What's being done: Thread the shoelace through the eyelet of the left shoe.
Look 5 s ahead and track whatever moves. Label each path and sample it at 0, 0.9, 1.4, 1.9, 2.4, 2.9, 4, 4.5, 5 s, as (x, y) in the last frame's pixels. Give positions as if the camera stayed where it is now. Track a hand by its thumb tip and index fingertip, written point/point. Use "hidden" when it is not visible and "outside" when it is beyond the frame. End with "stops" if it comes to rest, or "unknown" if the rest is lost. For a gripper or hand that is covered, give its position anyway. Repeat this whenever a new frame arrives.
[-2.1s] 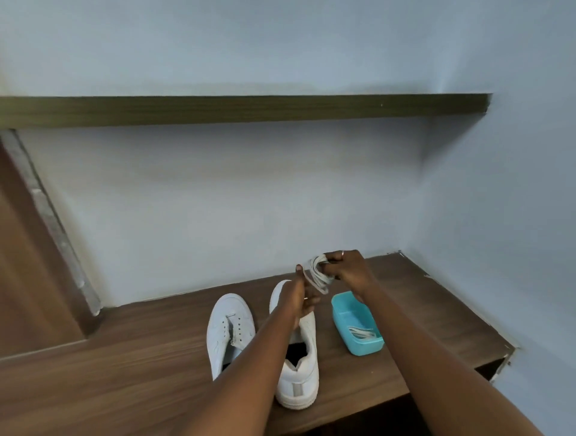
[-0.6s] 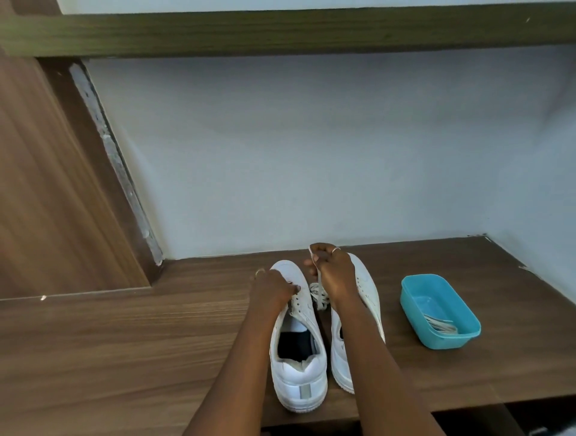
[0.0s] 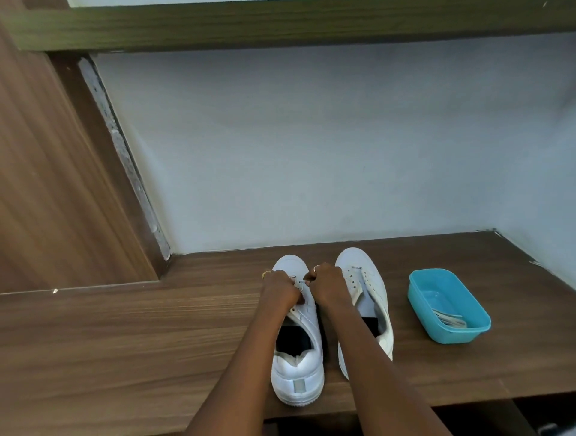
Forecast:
white shoelace: (306, 281) (298, 283) (299, 279) (287, 277) (297, 265) (327, 287) (327, 288) (253, 275) (283, 287)
white sneaker: (297, 334) (293, 335) (294, 334) (292, 334) (292, 333) (291, 334) (291, 334) (290, 332) (283, 334)
left hand: (299, 297)/(290, 298) (286, 282)/(291, 285) (281, 278)/(286, 280) (272, 264)/(278, 259) (281, 286)/(275, 295) (267, 286)/(261, 290) (269, 281)/(270, 284) (206, 249)/(211, 246) (254, 283)/(239, 294)
right hand: (314, 279)/(308, 278) (309, 284)/(298, 281) (310, 277)/(300, 271) (297, 272)/(287, 270) (296, 223)/(291, 222) (290, 282)/(286, 288) (290, 275)/(282, 277) (300, 285)/(297, 279) (300, 276)/(303, 280)

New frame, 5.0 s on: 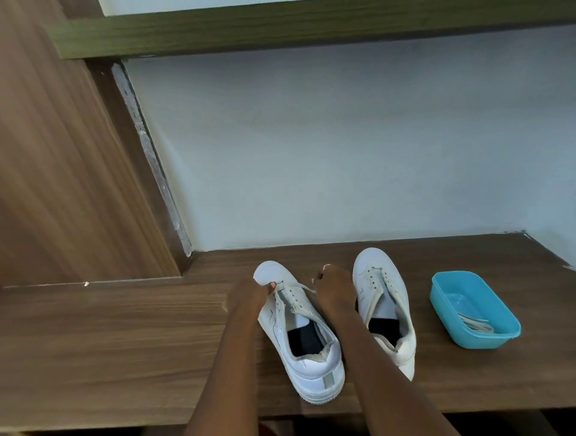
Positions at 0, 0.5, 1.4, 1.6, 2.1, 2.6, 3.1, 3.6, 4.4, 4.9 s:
white shoelace: (301, 286) (332, 288) (325, 278) (326, 280) (332, 282) (308, 264) (278, 242) (262, 298) (337, 250) (368, 219)
left hand: (273, 281)/(259, 292) (253, 283)/(255, 285) (237, 260)/(245, 260) (243, 243)/(251, 247) (255, 205)/(260, 211) unknown
right hand: (319, 276)/(322, 279) (301, 284)/(306, 291) (330, 262)/(332, 259) (328, 254)/(332, 260) (290, 285)/(313, 283) (301, 286)/(307, 293) (301, 287)/(310, 291) (301, 283)/(312, 285) (352, 234)/(360, 218) (416, 165)/(408, 152)

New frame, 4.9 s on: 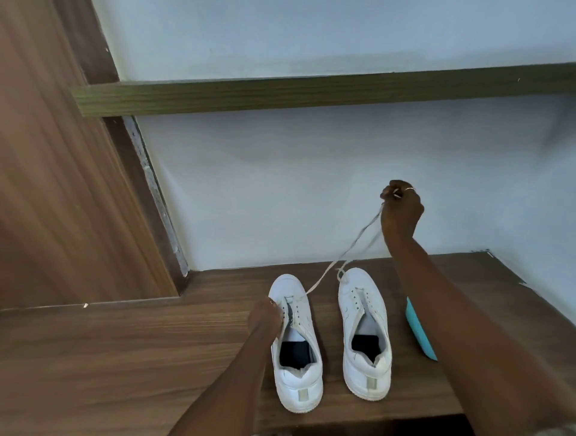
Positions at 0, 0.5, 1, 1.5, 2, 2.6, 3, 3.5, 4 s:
white shoelace: (351, 247) (319, 294) (323, 298) (321, 293) (306, 279) (310, 188) (307, 165) (300, 168) (300, 192)
white sneaker: (295, 344) (296, 344) (296, 346) (290, 339) (268, 372) stops
left hand: (275, 303)/(270, 304) (259, 299)/(263, 297) (269, 249)/(279, 247) (266, 242)/(276, 245) (242, 230)/(252, 222) (268, 63)/(271, 72) (267, 71)/(249, 45) outside (256, 2)/outside
right hand: (391, 202)/(384, 191) (325, 302)/(324, 298) (310, 312)/(310, 312) (288, 285)/(295, 304) (304, 249)/(304, 246) (327, 43)/(332, 31) outside outside outside

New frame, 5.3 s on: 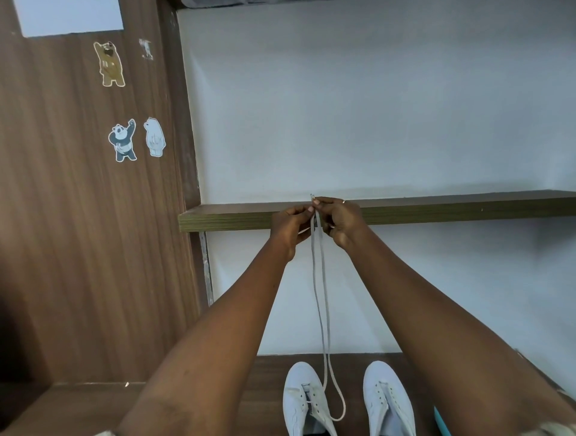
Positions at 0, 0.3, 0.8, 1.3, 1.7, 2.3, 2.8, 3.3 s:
white shoelace: (324, 315) (325, 316) (327, 306) (319, 321) (317, 341) (318, 330) (315, 265) (326, 253)
left hand: (313, 210)/(314, 209) (315, 216)/(317, 213) (316, 306)/(313, 294) (285, 391)/(291, 388) (293, 388)/(298, 390) (294, 344)/(297, 351) (287, 299)/(293, 302) (310, 264)/(314, 259)
right hand: (311, 207)/(313, 203) (312, 210)/(312, 206) (318, 201)/(314, 202) (321, 228)/(319, 232) (306, 268)/(303, 271) (308, 254)/(304, 257) (332, 146)/(317, 144) (331, 127)/(324, 127)

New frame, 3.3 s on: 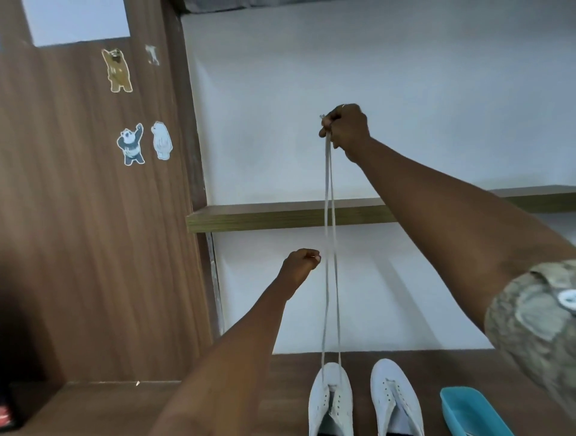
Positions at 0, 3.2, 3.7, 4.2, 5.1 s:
white shoelace: (331, 252) (321, 260) (326, 264) (326, 258) (329, 256)
right hand: (334, 127)/(328, 127) (320, 350)/(325, 343) (317, 250)/(321, 248) (320, 145)/(326, 137) (336, 137)/(326, 137)

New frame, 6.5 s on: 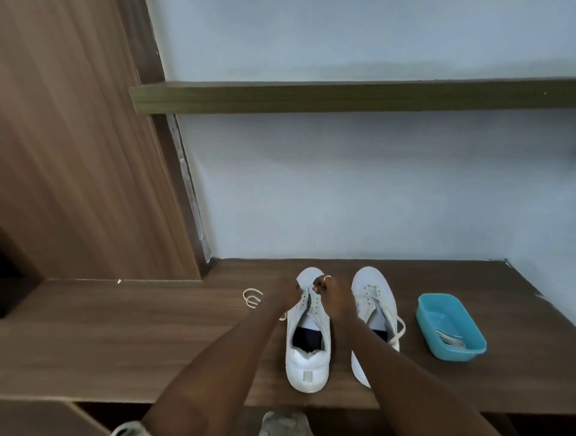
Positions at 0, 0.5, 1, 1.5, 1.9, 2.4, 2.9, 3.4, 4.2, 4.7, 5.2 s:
white shoelace: (360, 293) (356, 298) (351, 298) (349, 299) (349, 298) (340, 299) (327, 300) (333, 301) (286, 301) (274, 303) (264, 305)
left hand: (298, 289)/(292, 299) (299, 295)/(293, 306) (294, 298)/(296, 306) (296, 298)/(296, 306) (294, 297)/(299, 300) (278, 292)/(284, 288) (264, 314)/(255, 315) (297, 297)/(298, 303) (272, 302)/(273, 303) (261, 310)/(262, 308) (258, 314)/(263, 311)
right hand: (321, 289)/(313, 291) (317, 298)/(309, 298) (313, 297)/(308, 297) (312, 294)/(315, 295) (309, 296)/(309, 294) (305, 325)/(309, 322) (303, 318)/(311, 304) (304, 318)/(312, 304) (299, 321)/(313, 299) stops

